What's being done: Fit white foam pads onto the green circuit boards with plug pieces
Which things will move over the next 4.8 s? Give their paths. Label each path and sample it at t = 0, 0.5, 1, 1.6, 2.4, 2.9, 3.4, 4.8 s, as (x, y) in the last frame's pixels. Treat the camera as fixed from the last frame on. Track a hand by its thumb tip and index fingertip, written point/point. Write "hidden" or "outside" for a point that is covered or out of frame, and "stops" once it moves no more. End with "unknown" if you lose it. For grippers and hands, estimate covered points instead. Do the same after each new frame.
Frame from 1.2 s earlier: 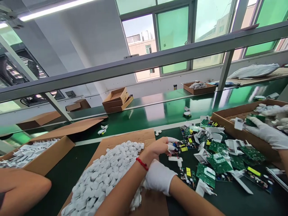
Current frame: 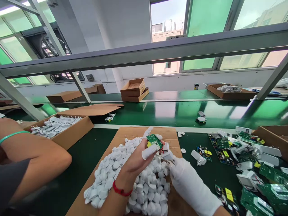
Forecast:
green circuit board with white plug: (154, 142) (157, 146) (171, 163) (176, 170) (173, 166) (168, 164) (168, 164) (174, 166)
round white foam pad: hidden hidden (178, 156) hidden hidden hidden (173, 164) hidden
left hand: (159, 144)/(160, 133) (165, 160)/(158, 131) (181, 187)/(179, 152) (185, 199)/(184, 156) (167, 152)/(171, 148) unknown
right hand: (171, 167)/(166, 168) (177, 184)/(168, 191) (182, 169)/(180, 158) (188, 176)/(184, 144) outside outside (262, 157)/(237, 163) (179, 174)/(169, 167)

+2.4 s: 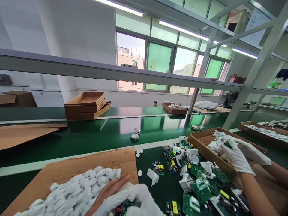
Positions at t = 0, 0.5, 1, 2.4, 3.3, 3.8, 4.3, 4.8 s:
green circuit board with white plug: (124, 208) (122, 206) (114, 211) (122, 210) (92, 185) (104, 193) hidden hidden
round white foam pad: hidden hidden (120, 207) hidden (98, 179) (109, 187) hidden hidden
right hand: (212, 152)/(200, 145) (227, 145)/(209, 145) (186, 167)/(177, 177) outside/(116, 214) outside (152, 177)/(151, 172) (213, 144)/(206, 143) (123, 192)/(129, 193)

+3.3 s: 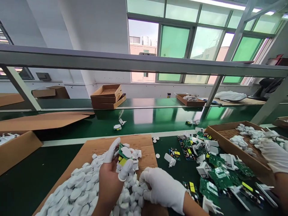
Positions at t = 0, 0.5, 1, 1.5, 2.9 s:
green circuit board with white plug: (123, 156) (131, 163) hidden hidden (143, 174)
round white foam pad: (127, 152) (135, 160) hidden hidden hidden
left hand: (132, 155)/(116, 140) (136, 163)/(123, 147) unknown
right hand: (144, 193)/(144, 190) (171, 157)/(169, 153) (236, 134)/(228, 133) (146, 165)/(150, 166) (157, 156)/(155, 166)

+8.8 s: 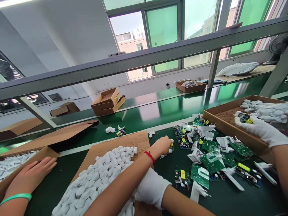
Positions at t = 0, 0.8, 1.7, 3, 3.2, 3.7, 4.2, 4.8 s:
green circuit board with white plug: (170, 146) (108, 139) (92, 159) (110, 157) (108, 159) (118, 166) (121, 173) (122, 173)
round white foam pad: hidden hidden hidden hidden (142, 151) (134, 163) (133, 167) (134, 170)
left hand: (173, 150)/(172, 146) (113, 130)/(119, 129) (106, 172)/(115, 140) (126, 165)/(124, 142) (123, 171)/(125, 142) (132, 181)/(131, 150) (133, 172)/(135, 160) (135, 173)/(134, 163)

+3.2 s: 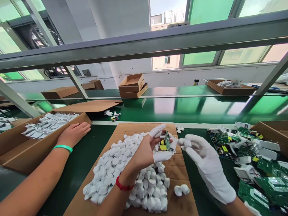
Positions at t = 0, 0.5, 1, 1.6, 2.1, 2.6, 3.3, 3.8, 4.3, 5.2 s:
green circuit board with white plug: (166, 142) (173, 152) (179, 161) (182, 163) (182, 159) (184, 162) (180, 161) (181, 163) (180, 165) (162, 137)
round white foam pad: (186, 143) (181, 153) (186, 158) (187, 162) (184, 161) (187, 164) (183, 161) (185, 163) (184, 166) (162, 135)
left hand: (174, 159)/(168, 128) (181, 172)/(178, 139) (177, 162)/(185, 151) (182, 165)/(186, 154) (186, 167)/(182, 149) (186, 167)/(186, 152) (192, 184)/(182, 149) (181, 163)/(184, 153) (187, 170)/(189, 154) (158, 128)/(167, 133)
right hand: (185, 147)/(183, 137) (183, 155)/(176, 144) (189, 157)/(181, 133) (186, 161)/(183, 145) (176, 160)/(180, 139) (189, 158)/(183, 144) (187, 163)/(178, 139) (181, 158)/(176, 140) (188, 154)/(180, 142) (181, 162)/(178, 151)

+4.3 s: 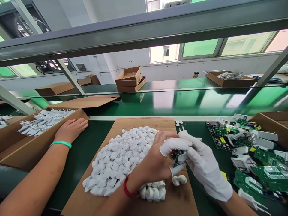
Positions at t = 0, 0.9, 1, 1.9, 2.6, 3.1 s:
green circuit board with white plug: (177, 158) (159, 131) (149, 124) hidden hidden hidden
green circuit board with white plug: hidden hidden hidden (160, 131) (173, 147) (178, 153)
round white foam pad: (182, 158) (159, 129) (150, 122) hidden hidden hidden
left hand: (184, 162)/(187, 147) (155, 122)/(165, 126) (145, 117)/(153, 118) (162, 138)/(160, 118) (173, 155)/(177, 129) (186, 166)/(185, 132)
right hand: (186, 147)/(178, 135) (178, 154)/(175, 144) (170, 164)/(176, 165) (187, 174)/(181, 174) (179, 149)/(173, 140) (184, 150)/(183, 145)

